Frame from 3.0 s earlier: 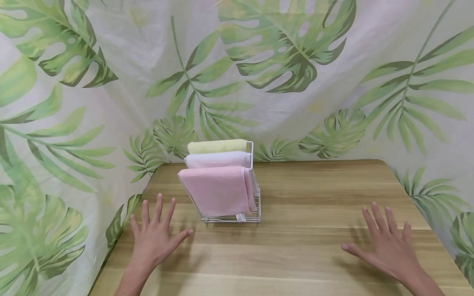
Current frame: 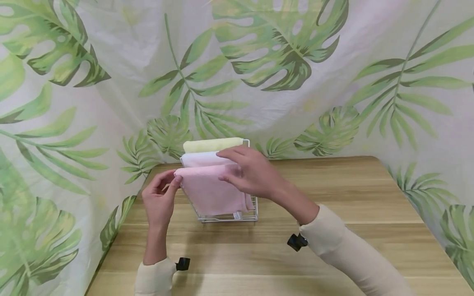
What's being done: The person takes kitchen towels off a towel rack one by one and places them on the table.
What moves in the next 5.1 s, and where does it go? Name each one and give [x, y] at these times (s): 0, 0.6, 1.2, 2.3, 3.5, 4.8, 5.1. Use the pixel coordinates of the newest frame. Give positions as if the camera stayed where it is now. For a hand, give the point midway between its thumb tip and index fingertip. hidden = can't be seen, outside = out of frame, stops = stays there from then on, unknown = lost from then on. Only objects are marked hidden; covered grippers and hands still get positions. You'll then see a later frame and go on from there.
pink towel: [215, 191] [216, 192] [220, 191] [218, 191] [211, 168] [252, 158] [264, 160]
right hand: [210, 167] [194, 172] [203, 171] [201, 169] [197, 139] [240, 124] [252, 124]

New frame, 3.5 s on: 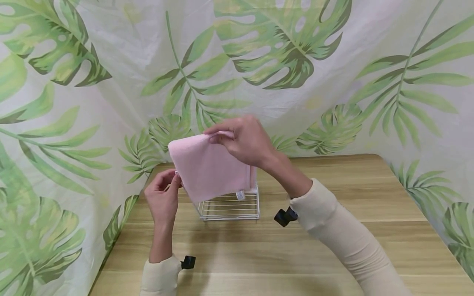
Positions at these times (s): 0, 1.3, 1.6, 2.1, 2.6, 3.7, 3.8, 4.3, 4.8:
pink towel: [213, 167] [254, 156] [267, 159] [289, 158] [304, 166] [295, 203] [294, 206] [291, 221] [292, 236]
right hand: [199, 138] [243, 123] [254, 123] [280, 124] [293, 135] [282, 178] [282, 181] [278, 196] [277, 206]

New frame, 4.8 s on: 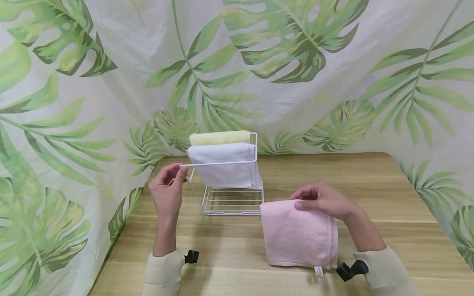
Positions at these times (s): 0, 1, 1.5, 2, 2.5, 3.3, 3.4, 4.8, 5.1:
pink towel: [298, 235] [292, 216] stops
right hand: [283, 203] [281, 183] [277, 180] [277, 180] [277, 181] [266, 159] [263, 156] [224, 148] [219, 148]

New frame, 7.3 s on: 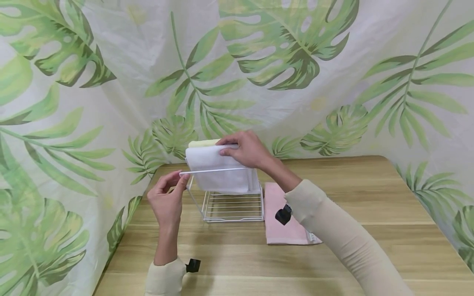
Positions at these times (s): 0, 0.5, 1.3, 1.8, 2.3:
white towel: [222, 169] [220, 157] [217, 139] [220, 131] [235, 125]
right hand: [210, 149] [209, 136] [208, 113] [217, 103] [232, 94]

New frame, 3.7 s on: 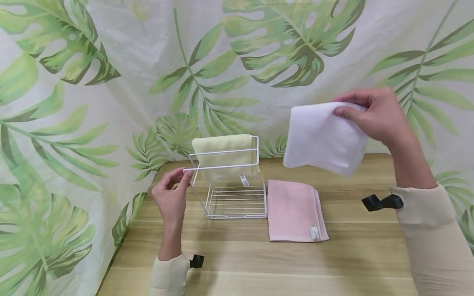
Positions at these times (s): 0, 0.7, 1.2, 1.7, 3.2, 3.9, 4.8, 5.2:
white towel: [324, 138] [341, 175] [341, 197] [348, 216] [346, 214] [345, 211] [340, 210] [339, 212]
right hand: [322, 109] [334, 147] [341, 168] [345, 185] [339, 190] [329, 186] [325, 187] [325, 188]

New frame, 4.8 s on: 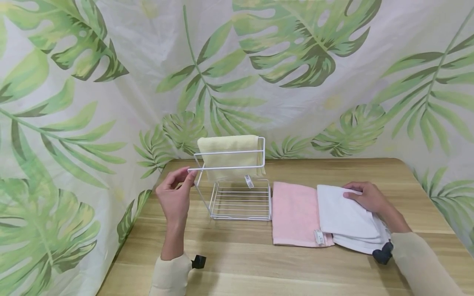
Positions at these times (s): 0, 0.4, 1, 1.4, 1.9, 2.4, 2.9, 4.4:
right hand: [332, 191] [332, 192] [326, 178] [307, 164] [286, 152] [268, 141] [257, 133] [221, 137]

